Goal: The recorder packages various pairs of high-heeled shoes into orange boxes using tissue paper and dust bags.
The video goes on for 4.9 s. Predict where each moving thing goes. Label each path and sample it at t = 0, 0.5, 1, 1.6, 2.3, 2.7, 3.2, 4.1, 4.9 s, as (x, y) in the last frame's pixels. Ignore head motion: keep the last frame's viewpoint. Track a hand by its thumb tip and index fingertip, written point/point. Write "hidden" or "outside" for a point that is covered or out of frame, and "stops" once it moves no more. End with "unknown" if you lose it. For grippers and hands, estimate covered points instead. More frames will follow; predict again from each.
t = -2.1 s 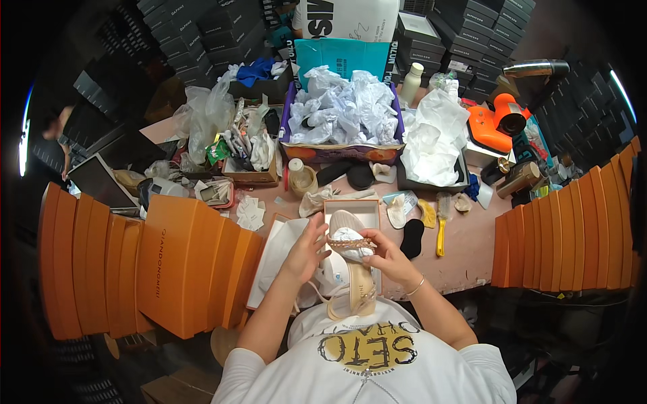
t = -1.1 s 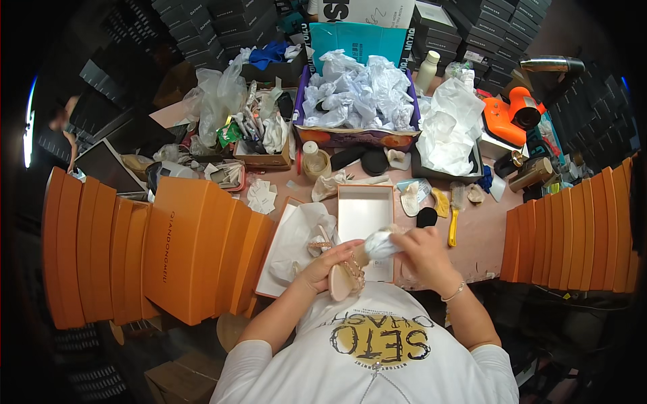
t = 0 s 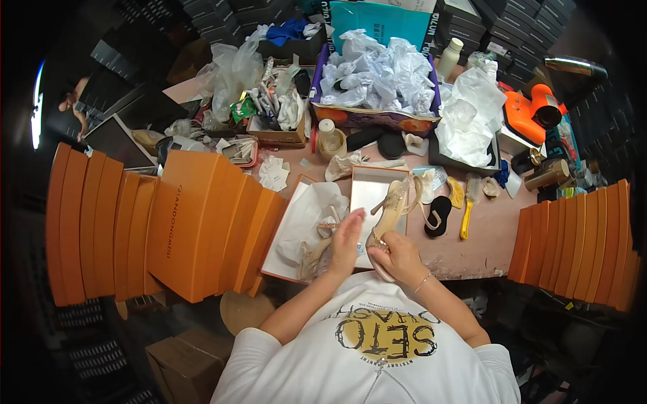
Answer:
beige high-heeled sandal: (316, 249) (326, 231) (365, 230) (368, 239) (373, 229) (373, 226) (394, 266) (422, 249) (379, 242)
plain white dust bag: (308, 217) (308, 217) (308, 217) (308, 217) (308, 217) (308, 217) (308, 217) (322, 221) (342, 207)
left hand: (358, 220)/(361, 212) (317, 254)/(320, 240) (307, 224)/(299, 204) (350, 239)/(369, 232) (362, 260)/(368, 236) (361, 259)/(367, 233) (362, 268)/(378, 257) (301, 219)/(305, 210) (328, 221)/(328, 209)
right hand: (370, 251)/(384, 245) (353, 225)/(355, 214) (371, 258)/(368, 214) (382, 242)/(372, 226) (380, 245)/(375, 229) (377, 246)/(375, 229) (394, 255)/(380, 233) (431, 267)/(413, 239) (398, 225)/(367, 228)

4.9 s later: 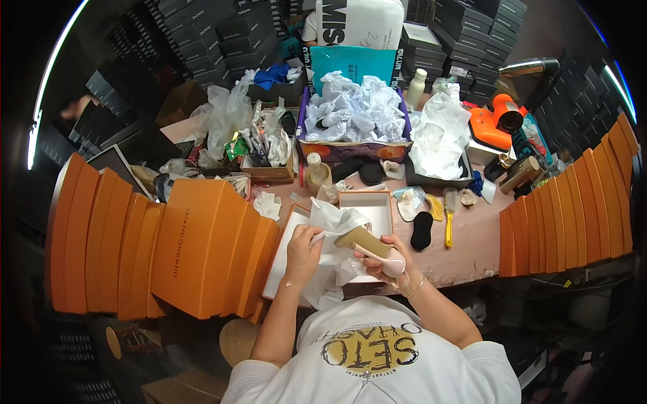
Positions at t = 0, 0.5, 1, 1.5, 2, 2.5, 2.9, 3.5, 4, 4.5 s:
beige high-heeled sandal: (366, 226) (366, 226) (366, 226) (366, 226) (366, 226) (372, 241) (337, 170) (407, 225) (410, 225) (380, 255)
beige high-heeled sandal: (370, 247) (385, 253) hidden hidden hidden hidden hidden hidden hidden hidden
white toe stuffing: hidden hidden hidden hidden hidden (373, 258) (343, 157) hidden hidden hidden
plain white dust bag: (334, 224) (341, 221) (354, 202) (390, 225) (298, 198) (446, 262) (359, 248) (374, 257) stops
plain white dust bag: (323, 291) (323, 291) (323, 291) (323, 291) (323, 291) (323, 291) (323, 291) (322, 274) (357, 180) (364, 231)
left hand: (322, 239)/(321, 229) (352, 234)/(350, 229) (378, 249)/(386, 239) (379, 287)/(378, 261) (316, 223)/(309, 210) (362, 247)/(364, 241) (331, 195)/(329, 185) (337, 246)/(332, 244) (344, 206)/(337, 205) (355, 248)/(366, 231)
right hand: (384, 235)/(358, 242) (398, 240)/(369, 248) (358, 234)/(352, 226) (362, 228)/(361, 212) (370, 253)/(364, 231) (464, 266)/(461, 256) (364, 256)/(374, 237) (415, 254)/(411, 232) (445, 260)/(404, 243) (394, 252)/(372, 258)

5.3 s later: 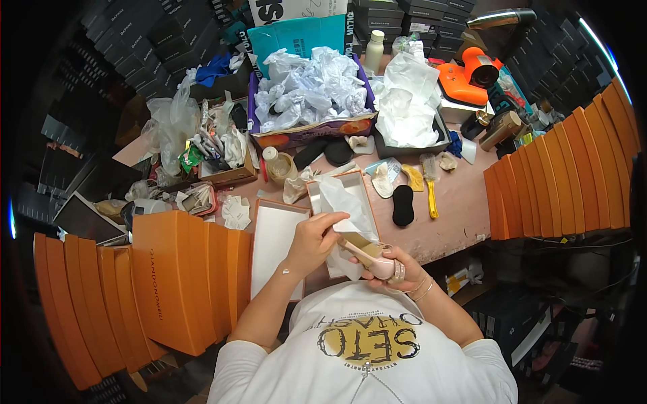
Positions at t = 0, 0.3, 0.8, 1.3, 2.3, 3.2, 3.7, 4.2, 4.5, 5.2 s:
beige high-heeled sandal: (368, 255) (356, 251) (333, 245) hidden hidden hidden hidden hidden hidden hidden
plain white dust bag: (354, 250) (354, 250) (354, 250) (354, 250) (354, 250) (339, 239) hidden hidden hidden hidden
plain white dust bag: (342, 212) (356, 203) (338, 235) (327, 264) (398, 223) (388, 215) (339, 234) (343, 228) hidden hidden
orange shoebox base with white interior: (349, 214) (349, 214) (349, 214) (349, 214) (349, 214) (349, 214) (349, 214) (349, 214) (357, 231) (352, 231)
orange shoebox lid: (279, 247) (279, 247) (279, 247) (279, 247) (279, 247) (279, 247) (281, 249) (300, 241) (335, 212) (338, 227)
left hand: (339, 234)/(350, 219) (363, 270)/(383, 255) (312, 253)/(312, 242) (300, 261)/(303, 258) (386, 217)/(374, 183) (348, 247)/(347, 245) (274, 279)/(263, 261) (304, 281)/(289, 260) (315, 246)/(299, 231) (323, 259)/(317, 255)
right hand: (385, 246)/(358, 248) (364, 233)/(357, 220) (352, 247)/(346, 219) (329, 304)/(314, 295) (410, 243)/(401, 219) (396, 233)/(389, 216) (346, 227)/(356, 199) (306, 267)/(311, 257) (356, 229)/(355, 218) (359, 236)/(362, 228)

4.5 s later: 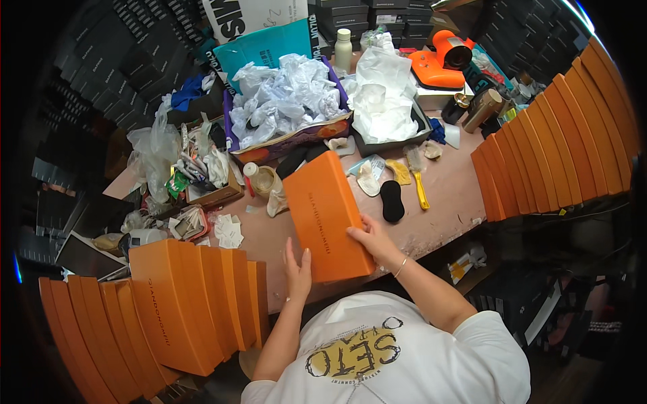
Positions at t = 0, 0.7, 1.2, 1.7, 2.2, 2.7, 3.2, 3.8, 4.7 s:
orange shoebox base with white interior: (342, 237) (333, 237) (432, 204) (454, 200) (456, 205) stops
orange shoebox lid: (326, 217) (331, 231) (461, 203) (474, 194) (478, 199) stops
orange shoebox lid: (160, 306) (160, 306) (160, 306) (160, 306) (174, 303) (322, 252) (285, 262) (275, 259) (275, 259)
orange shoebox base with white interior: (193, 305) (193, 305) (193, 305) (193, 305) (203, 296) (333, 263) (357, 238) (335, 235) (335, 235)
white foam sheet: hidden hidden hidden hidden hidden hidden (343, 245) (331, 237) (335, 226)
left hand: (310, 253)/(293, 240) (320, 265)/(315, 261) (431, 260)/(427, 228) (351, 278)/(346, 260) (149, 318)/(143, 320) (300, 279)/(286, 265) (249, 249)/(247, 242) (321, 256)/(317, 238) (356, 292)/(357, 282)
right hand: (348, 232)/(347, 221) (353, 238)/(356, 230) (478, 226)/(476, 214) (470, 191)/(477, 183) (244, 312)/(231, 276) (342, 257)/(344, 233) (334, 312)/(319, 303) (349, 264)/(348, 251) (327, 259)/(326, 254)

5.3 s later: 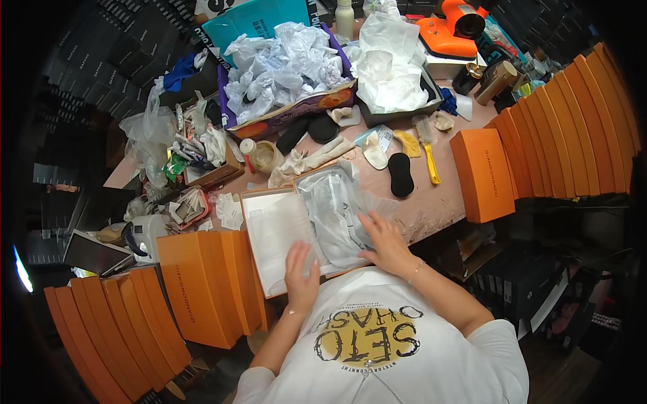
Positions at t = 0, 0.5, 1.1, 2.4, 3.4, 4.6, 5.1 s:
white foam sheet: (282, 237) (264, 260) stops
translucent tissue paper: (354, 207) (379, 209) (381, 214) stops
white dust bag with logo: (334, 220) (337, 217) (306, 230) (287, 205) stops
black high-heeled sandal: hidden hidden hidden (362, 203) (320, 205) (291, 238) (284, 227)
black wiping pad: (400, 175) (400, 175) (400, 175) (400, 175) (400, 175) (399, 167) (316, 133)
left hand: (319, 263)/(304, 242) (334, 199)/(318, 185) (254, 212)/(263, 190) (296, 257)/(286, 250) (297, 212)/(323, 207) (293, 232)/(294, 224) (264, 214)/(278, 202)
right hand: (367, 237)/(367, 219) (361, 227)/(359, 207) (344, 261)/(330, 227) (405, 173)/(392, 171) (323, 255)/(319, 232) (397, 179)/(401, 162) (325, 138)/(315, 125)

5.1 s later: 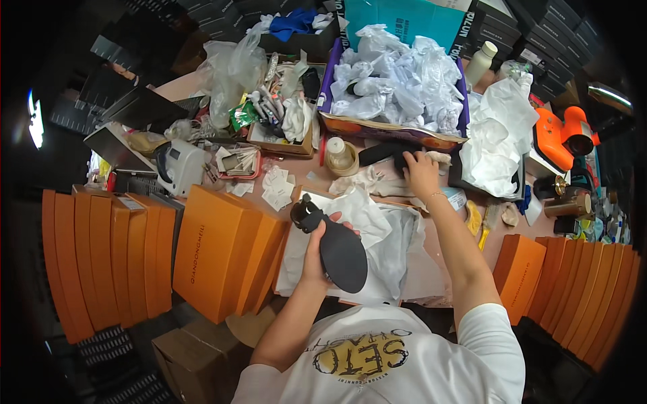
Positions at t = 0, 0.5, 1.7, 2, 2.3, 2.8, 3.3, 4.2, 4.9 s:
black high-heeled sandal: (334, 247) (350, 268) (364, 312) (368, 317) (365, 320) (325, 227) (322, 258) (322, 258) hidden
white dust bag with logo: (387, 258) (387, 258) (387, 258) (387, 258) (387, 258) (387, 258) (386, 263) (385, 258) (341, 235)
black wiping pad: (402, 164) hidden (376, 299) (402, 314) (381, 285) (446, 248) (446, 257) stops
left hand: (321, 224)/(339, 217) (338, 228)/(360, 228) (338, 291)/(378, 281) (371, 305)/(377, 293) (360, 303)/(371, 294) (339, 241)/(328, 239) (358, 267)/(356, 254) (345, 286)/(363, 280) (316, 258)/(337, 251)
right hand: (407, 173)/(405, 155) (352, 295)/(354, 290) (367, 300)/(364, 290) (419, 302)/(413, 290) (393, 281)/(395, 265) (445, 236)/(456, 223) (383, 267)/(387, 248) (370, 286)/(387, 260) (392, 291)/(391, 279)

